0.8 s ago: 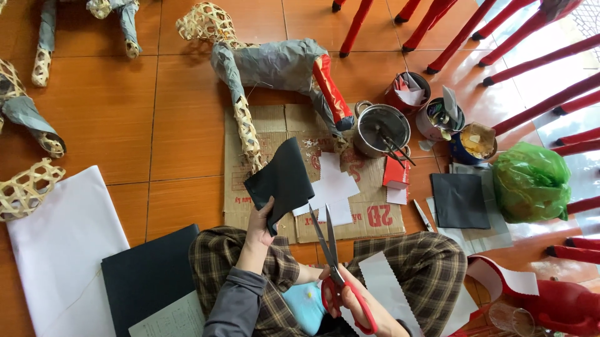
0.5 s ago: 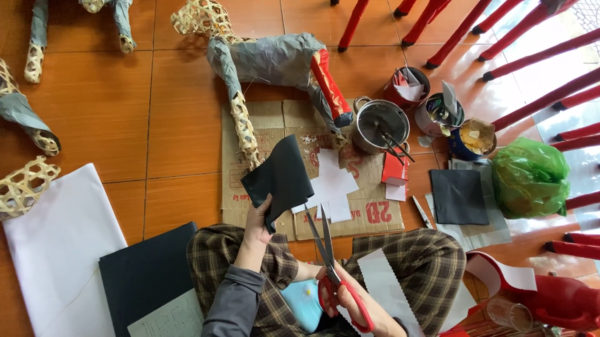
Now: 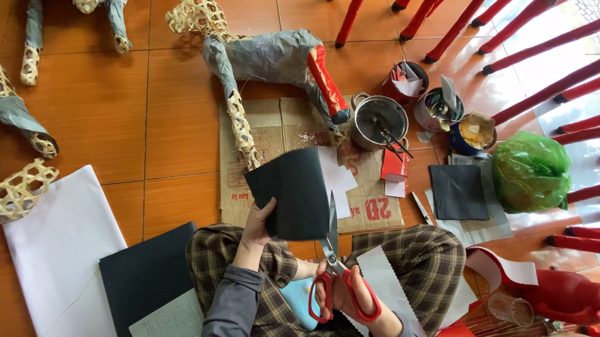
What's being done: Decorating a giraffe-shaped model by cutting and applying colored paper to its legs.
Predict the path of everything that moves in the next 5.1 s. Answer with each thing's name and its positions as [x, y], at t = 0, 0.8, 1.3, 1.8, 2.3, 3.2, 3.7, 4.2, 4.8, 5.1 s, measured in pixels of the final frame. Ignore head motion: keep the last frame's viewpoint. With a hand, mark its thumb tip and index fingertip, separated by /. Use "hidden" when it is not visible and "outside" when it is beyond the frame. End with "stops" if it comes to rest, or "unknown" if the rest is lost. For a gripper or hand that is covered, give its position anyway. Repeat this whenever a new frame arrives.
red-handled scissors: [335, 263] [342, 266] [352, 264] [336, 261] [330, 260] [347, 234] [322, 229] [293, 249] [306, 255] [309, 247]
folded black paper: [292, 194] [302, 219] [303, 226] [304, 230] [301, 237] [305, 234] [314, 204] [315, 204] [272, 167] [276, 177]
left hand: [273, 198]/[276, 186] [285, 205]/[290, 191] [291, 210]/[288, 204] [289, 205]/[292, 205] [298, 212]/[302, 212] [304, 214]/[305, 218] [297, 212]/[310, 214] [300, 202]/[294, 212] [275, 197]/[275, 184] [279, 198]/[279, 178]
right hand: [357, 265]/[318, 274] [351, 282]/[326, 267] [352, 274]/[347, 280] [338, 270]/[334, 278] [329, 263]/[324, 278] [329, 249]/[336, 235] [329, 227]/[325, 223] [302, 248]/[300, 244] [302, 267]/[297, 264] [312, 246]/[296, 251]

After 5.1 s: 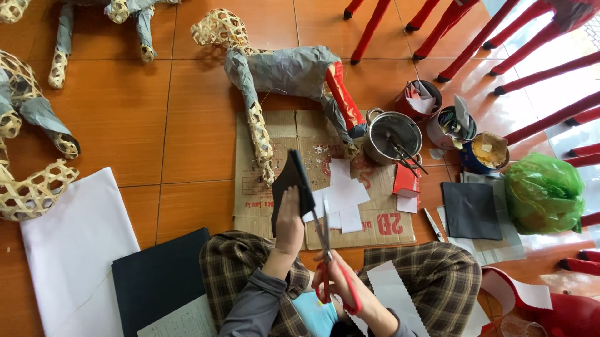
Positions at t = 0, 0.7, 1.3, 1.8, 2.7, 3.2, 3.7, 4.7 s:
red-handled scissors: [327, 259] [334, 240] [343, 229] [347, 217] [325, 262] [324, 262] [327, 256] [366, 230]
folded black paper: [292, 187] [309, 193] [318, 198] [323, 203] [297, 184] [297, 183] [298, 185] [285, 181]
left hand: [294, 209]/[296, 189] [308, 212]/[315, 197] [313, 214]/[323, 200] [318, 218]/[327, 205] [285, 208]/[287, 189] [286, 206]/[288, 188] [285, 208]/[291, 189] [280, 204]/[286, 218]
right hand: [332, 258]/[313, 263] [343, 235]/[323, 251] [353, 224]/[328, 235] [354, 216]/[333, 235] [324, 268]/[312, 273] [321, 268]/[312, 274] [327, 258]/[315, 268] [365, 243]/[368, 228]

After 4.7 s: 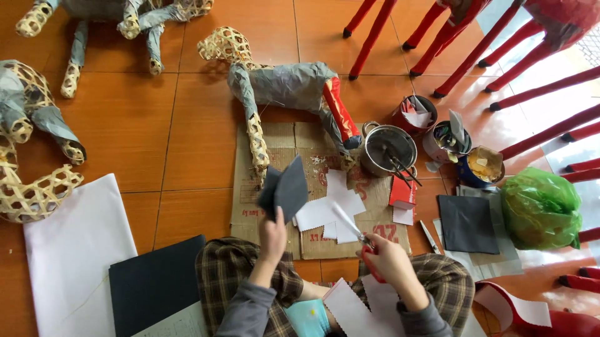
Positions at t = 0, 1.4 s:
red-handled scissors: [362, 239] [266, 291]
folded black paper: [284, 189] [314, 283]
left hand: [279, 212]/[284, 225] [286, 275]/[284, 281]
right hand: [360, 251]/[364, 237] [337, 282]/[334, 270]

